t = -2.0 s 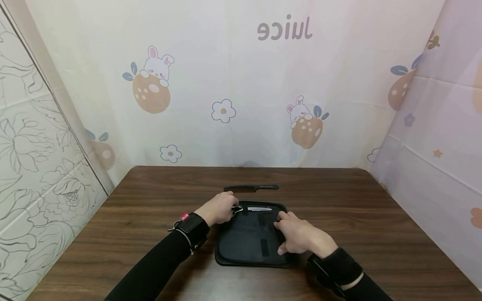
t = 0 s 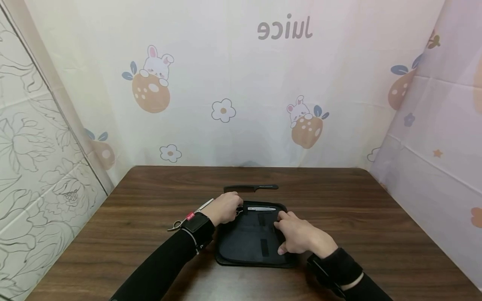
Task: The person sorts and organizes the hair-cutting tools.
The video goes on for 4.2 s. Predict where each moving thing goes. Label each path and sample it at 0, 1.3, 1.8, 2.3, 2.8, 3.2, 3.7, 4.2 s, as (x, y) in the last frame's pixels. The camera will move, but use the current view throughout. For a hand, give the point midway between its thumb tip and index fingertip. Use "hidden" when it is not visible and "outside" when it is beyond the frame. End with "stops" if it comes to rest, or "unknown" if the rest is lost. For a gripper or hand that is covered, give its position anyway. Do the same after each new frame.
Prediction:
left hand: (247, 211) (247, 211) (247, 212) (246, 211) (234, 207) (219, 198) (203, 210) (200, 217)

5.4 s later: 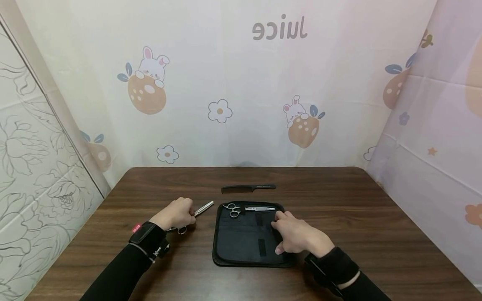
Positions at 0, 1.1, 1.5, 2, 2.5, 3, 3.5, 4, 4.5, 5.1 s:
silver thinning shears: (194, 216) (205, 208) (214, 204) (221, 201) (228, 198) (230, 193) (234, 189) (233, 188) (237, 188) (244, 191)
left hand: (196, 218) (210, 211) (218, 206) (227, 205) (233, 203) (236, 198) (240, 193) (240, 191) (244, 192) (251, 195)
right hand: (282, 241) (282, 240) (281, 240) (282, 241) (282, 241) (282, 240) (282, 241) (282, 241) (279, 223) (272, 203)

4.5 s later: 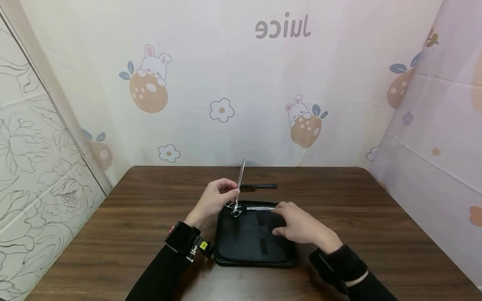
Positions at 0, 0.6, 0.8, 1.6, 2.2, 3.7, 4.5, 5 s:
silver thinning shears: (239, 188) (245, 190) (249, 192) (262, 203) (266, 207) (269, 206) (280, 199) (284, 197)
left hand: (245, 192) (252, 194) (256, 197) (268, 207) (272, 211) (273, 212) (256, 215) (250, 226)
right hand: (280, 223) (274, 203) (273, 201) (275, 199) (278, 198) (279, 199) (290, 191) (294, 189)

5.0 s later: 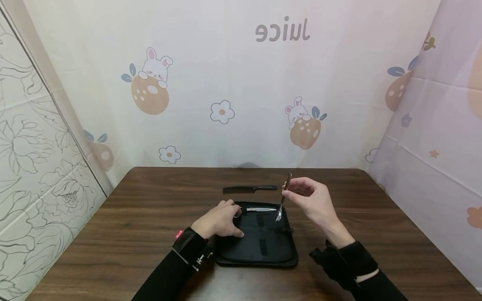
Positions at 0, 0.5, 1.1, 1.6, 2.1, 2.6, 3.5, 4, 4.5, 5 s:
silver thinning shears: (284, 197) (284, 200) (285, 205) (283, 207) (280, 208) (281, 210) (281, 214) (283, 217) (285, 219) (286, 221)
right hand: (293, 190) (293, 192) (290, 197) (288, 201) (283, 203) (284, 206) (281, 212) (284, 216) (285, 219) (287, 220)

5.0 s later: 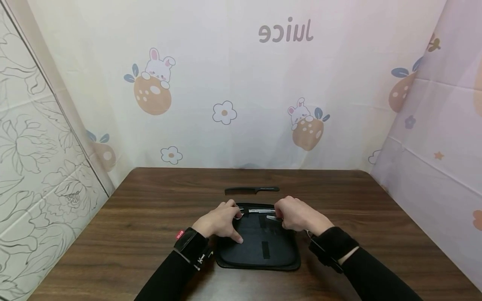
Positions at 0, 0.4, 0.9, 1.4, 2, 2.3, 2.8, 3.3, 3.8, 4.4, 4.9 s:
right hand: (290, 222) (289, 224) (289, 224) (290, 223) (289, 223) (288, 222) (286, 222) (284, 221) (282, 222) (279, 223) (276, 223)

